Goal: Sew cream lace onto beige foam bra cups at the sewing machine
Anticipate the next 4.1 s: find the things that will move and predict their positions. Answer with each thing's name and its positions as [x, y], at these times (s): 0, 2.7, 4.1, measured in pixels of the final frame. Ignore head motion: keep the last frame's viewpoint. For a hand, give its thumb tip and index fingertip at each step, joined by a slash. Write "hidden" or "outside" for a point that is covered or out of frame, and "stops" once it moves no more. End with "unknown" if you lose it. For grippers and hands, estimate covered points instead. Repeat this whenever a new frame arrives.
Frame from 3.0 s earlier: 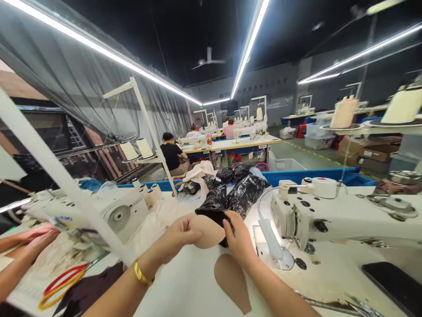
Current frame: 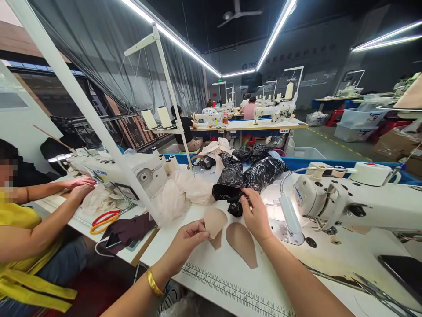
crumpled black plastic bag: [231, 183] hidden [217, 146]
right hand: [249, 195]/[245, 188] [253, 192]/[254, 179] [247, 200]/[243, 195]

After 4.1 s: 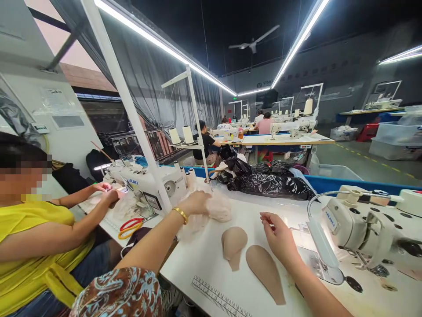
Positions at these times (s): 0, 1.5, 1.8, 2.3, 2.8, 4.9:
cream lace piece: [214, 208] [248, 254] [242, 270] [254, 287] [243, 254] hidden
left hand: [217, 196]/[215, 193] [252, 242]/[251, 253] [255, 261]/[247, 263] [257, 247]/[249, 241] [264, 234]/[264, 234] unknown
right hand: [269, 219]/[264, 214] [288, 229]/[273, 218] [281, 226]/[271, 222] [299, 236]/[294, 244] outside unknown

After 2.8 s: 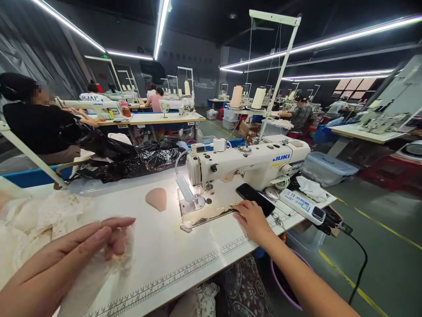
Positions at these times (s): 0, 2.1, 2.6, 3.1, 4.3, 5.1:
cream lace piece: [99, 273] hidden hidden [196, 243] [183, 249] [183, 252]

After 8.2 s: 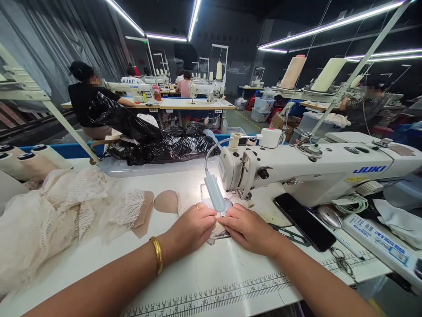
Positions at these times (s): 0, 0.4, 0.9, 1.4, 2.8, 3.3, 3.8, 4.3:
single beige foam cup: hidden hidden hidden hidden [228, 277] [229, 286] [232, 294] [230, 294]
cream lace piece: [216, 229] [220, 222] [220, 223] [218, 219] [207, 270] [222, 283] [216, 281] [219, 283]
left hand: [217, 222]/[216, 231] [223, 212]/[222, 221] [223, 211]/[224, 219] [214, 209]/[220, 215] [217, 267]/[220, 277] [217, 250]/[233, 251] [224, 271]/[231, 263] [222, 254]/[232, 246]
right hand: [233, 225]/[222, 224] [236, 218]/[226, 216] [237, 216]/[228, 216] [233, 215]/[229, 217] [246, 270]/[246, 242] [251, 283]/[248, 239] [248, 283]/[248, 248] [249, 289]/[246, 243]

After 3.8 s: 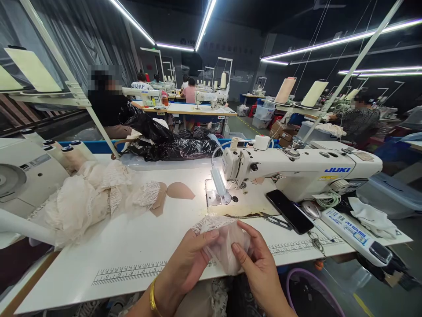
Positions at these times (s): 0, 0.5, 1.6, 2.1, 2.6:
single beige foam cup: [230, 247] [229, 249] [224, 240] [220, 209] [226, 206]
cream lace piece: [219, 240] [221, 242] [221, 235] [226, 237] [230, 228]
left hand: [226, 228]/[230, 227] [224, 219]/[231, 218] [229, 224]/[235, 223] [217, 226]/[220, 230] [217, 218]/[216, 223]
right hand: [242, 243]/[243, 223] [242, 246]/[241, 221] [238, 254]/[243, 215] [236, 206]/[229, 212] unknown

